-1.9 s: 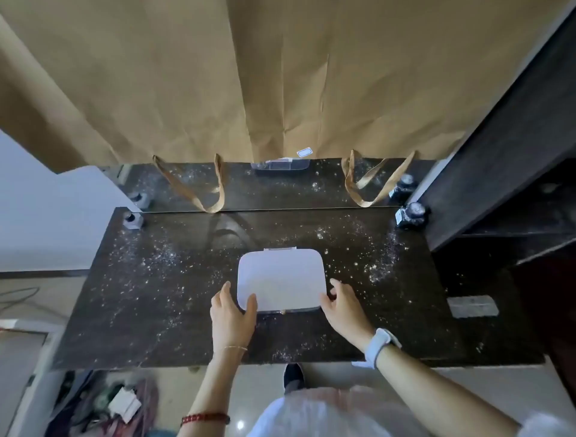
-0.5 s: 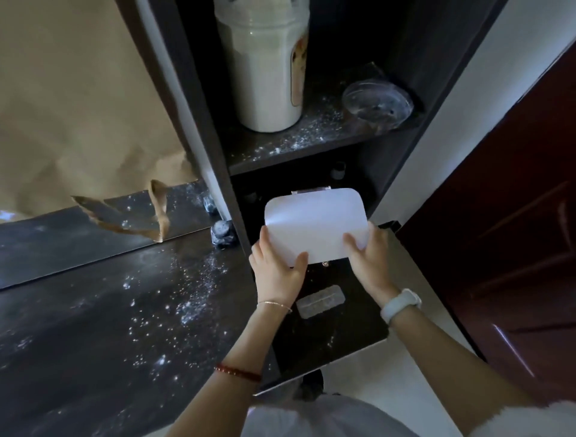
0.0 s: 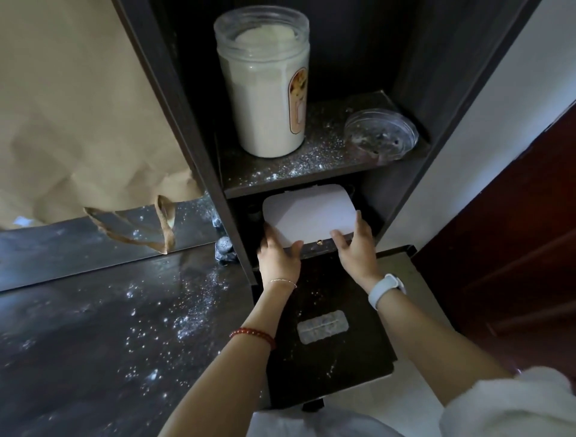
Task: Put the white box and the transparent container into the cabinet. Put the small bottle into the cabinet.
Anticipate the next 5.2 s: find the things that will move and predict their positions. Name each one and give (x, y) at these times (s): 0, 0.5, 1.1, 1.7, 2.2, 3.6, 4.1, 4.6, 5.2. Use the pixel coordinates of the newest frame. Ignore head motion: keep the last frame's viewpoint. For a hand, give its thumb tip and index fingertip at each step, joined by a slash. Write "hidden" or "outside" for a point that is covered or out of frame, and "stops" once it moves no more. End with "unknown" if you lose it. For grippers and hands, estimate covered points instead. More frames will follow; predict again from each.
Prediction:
flat transparent container: (323, 327) (323, 327) (313, 329) (294, 318) (300, 313) (336, 202) (339, 205) stops
black glass bottle: (226, 250) (226, 250) (226, 250) (226, 250) (235, 251) (265, 288) (296, 216) (296, 201) (292, 203)
left hand: (299, 240)/(263, 222) (270, 328)/(255, 302) (262, 337)/(250, 308) (235, 301)/(223, 273) (236, 267)/(228, 240) (283, 304)/(262, 269) (306, 232)/(287, 202) (305, 226)/(293, 185) outside
right hand: (333, 230)/(358, 208) (329, 330)/(328, 309) (318, 326)/(312, 314) (288, 333)/(295, 304) (293, 328)/(308, 300) (332, 226)/(335, 216) (343, 244)/(337, 222) (337, 254)/(334, 229) (196, 403)/(194, 385)

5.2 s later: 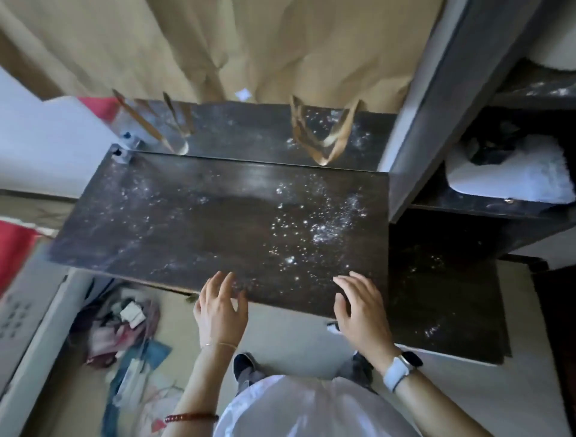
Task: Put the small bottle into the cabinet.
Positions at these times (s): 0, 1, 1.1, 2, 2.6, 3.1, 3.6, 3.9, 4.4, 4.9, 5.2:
small clear bottle with dark cap: (121, 155) (121, 155) (121, 155) (140, 221) (279, 371) outside (572, 270) (526, 180) (520, 170) (530, 168) (530, 168)
left hand: (243, 293)/(233, 275) (87, 217)/(69, 200) (97, 220)/(80, 204) (97, 221)/(85, 209) (239, 292)/(251, 268) (413, 357)/(425, 325) (490, 237)/(496, 202) (467, 235)/(474, 190) (471, 235)/(478, 189) (500, 264)/(487, 236) outside
right hand: (340, 292)/(334, 279) (116, 178)/(115, 163) (109, 163)/(105, 146) (135, 228)/(143, 210) (272, 360)/(294, 348) outside (559, 269)/outside (518, 186)/(527, 164) (527, 186)/(528, 152) (570, 275)/(568, 254) outside

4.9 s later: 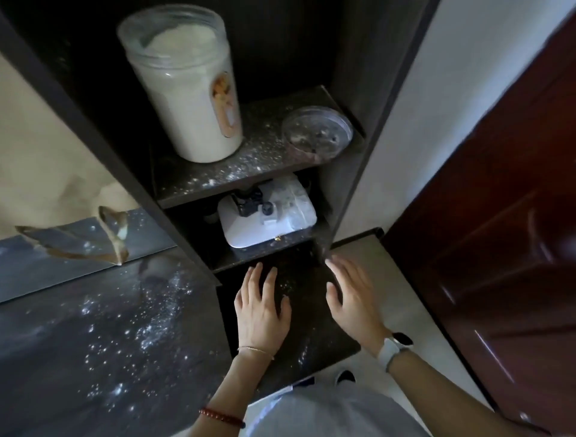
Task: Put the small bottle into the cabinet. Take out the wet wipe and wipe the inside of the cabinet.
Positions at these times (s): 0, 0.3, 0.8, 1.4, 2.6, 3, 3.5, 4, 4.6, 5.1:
left hand: (286, 297)/(275, 273) (374, 326)/(365, 299) outside outside outside outside outside unknown
right hand: (329, 282)/(327, 262) (444, 379)/(448, 364) outside outside outside outside outside unknown

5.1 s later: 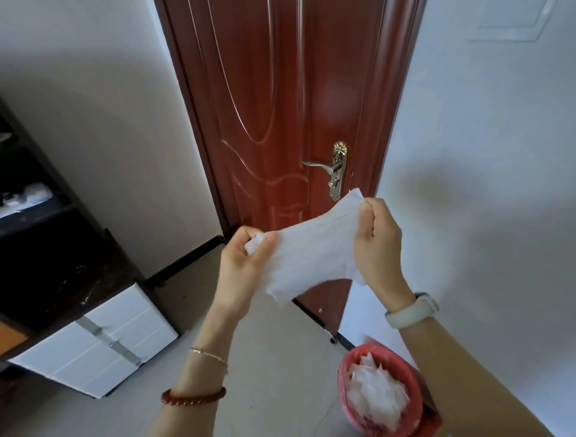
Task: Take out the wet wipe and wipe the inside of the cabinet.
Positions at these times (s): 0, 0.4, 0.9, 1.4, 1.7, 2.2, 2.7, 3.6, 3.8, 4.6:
white wet wipe: (311, 250) (275, 293) (191, 337) (129, 343) (137, 355) (118, 363) (145, 349) (81, 236) (73, 231) (94, 254)
left hand: (275, 232)/(266, 248) (218, 272)/(204, 270) (218, 348)/(191, 301) (161, 353)/(153, 312) (156, 347)/(160, 340) (131, 329)/(117, 348) (128, 377)/(130, 362) (53, 278)/(42, 277) (56, 281)/(45, 279) (73, 302)/(60, 303)
right hand: (368, 204)/(355, 210) (329, 249)/(326, 257) (224, 268)/(219, 263) (171, 329)/(180, 300) (187, 319)/(188, 271) (162, 343)/(173, 354) (178, 331)/(170, 340) (100, 245)/(105, 248) (97, 241)/(101, 242) (105, 273)/(111, 265)

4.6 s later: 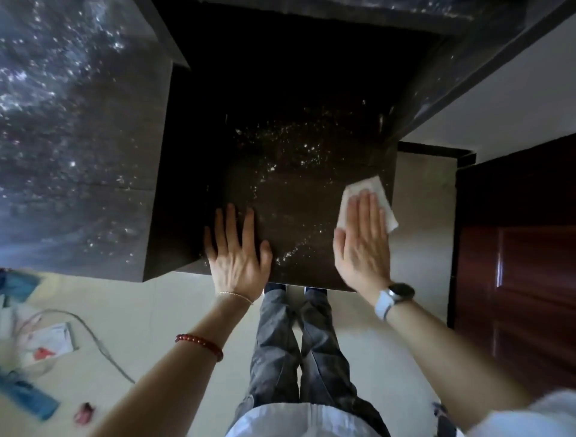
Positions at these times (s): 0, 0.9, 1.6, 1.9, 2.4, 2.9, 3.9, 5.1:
white wet wipe: (366, 203) (321, 139) (364, 106) (345, 133) (295, 142) (305, 109) (250, 104) (228, 175)
left hand: (264, 241)/(246, 211) (261, 237)/(243, 210) (260, 237)/(242, 210) (261, 238)/(242, 211) (257, 236)/(238, 210) (255, 236)/(241, 210) (254, 236)/(242, 211) (235, 286)/(220, 257)
right hand: (338, 225)/(354, 199) (300, 174)/(307, 141) (329, 125)/(363, 103) (322, 163)/(326, 129) (291, 171)/(277, 141) (297, 136)/(290, 104) (239, 137)/(229, 96) (226, 214)/(213, 183)

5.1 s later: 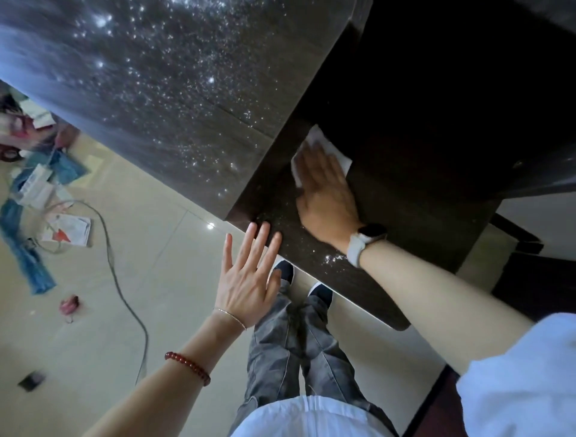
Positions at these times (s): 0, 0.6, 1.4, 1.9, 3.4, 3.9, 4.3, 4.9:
white wet wipe: (320, 156) (375, 258) (481, 216) (482, 231) (286, 233) (263, 241) (210, 213) (400, 314)
left hand: (278, 264)/(274, 229) (270, 269)/(264, 238) (319, 267)/(312, 230) (325, 265)/(319, 228) (207, 247)/(215, 207) (184, 242)/(192, 200) (165, 241)/(173, 198) (245, 278)/(253, 230)
right hand: (301, 192)/(300, 157) (356, 284)/(354, 248) (448, 223)/(474, 198) (450, 242)/(472, 214) (261, 261)/(262, 218) (238, 253)/(249, 227) (196, 231)/(198, 201) (370, 330)/(397, 302)

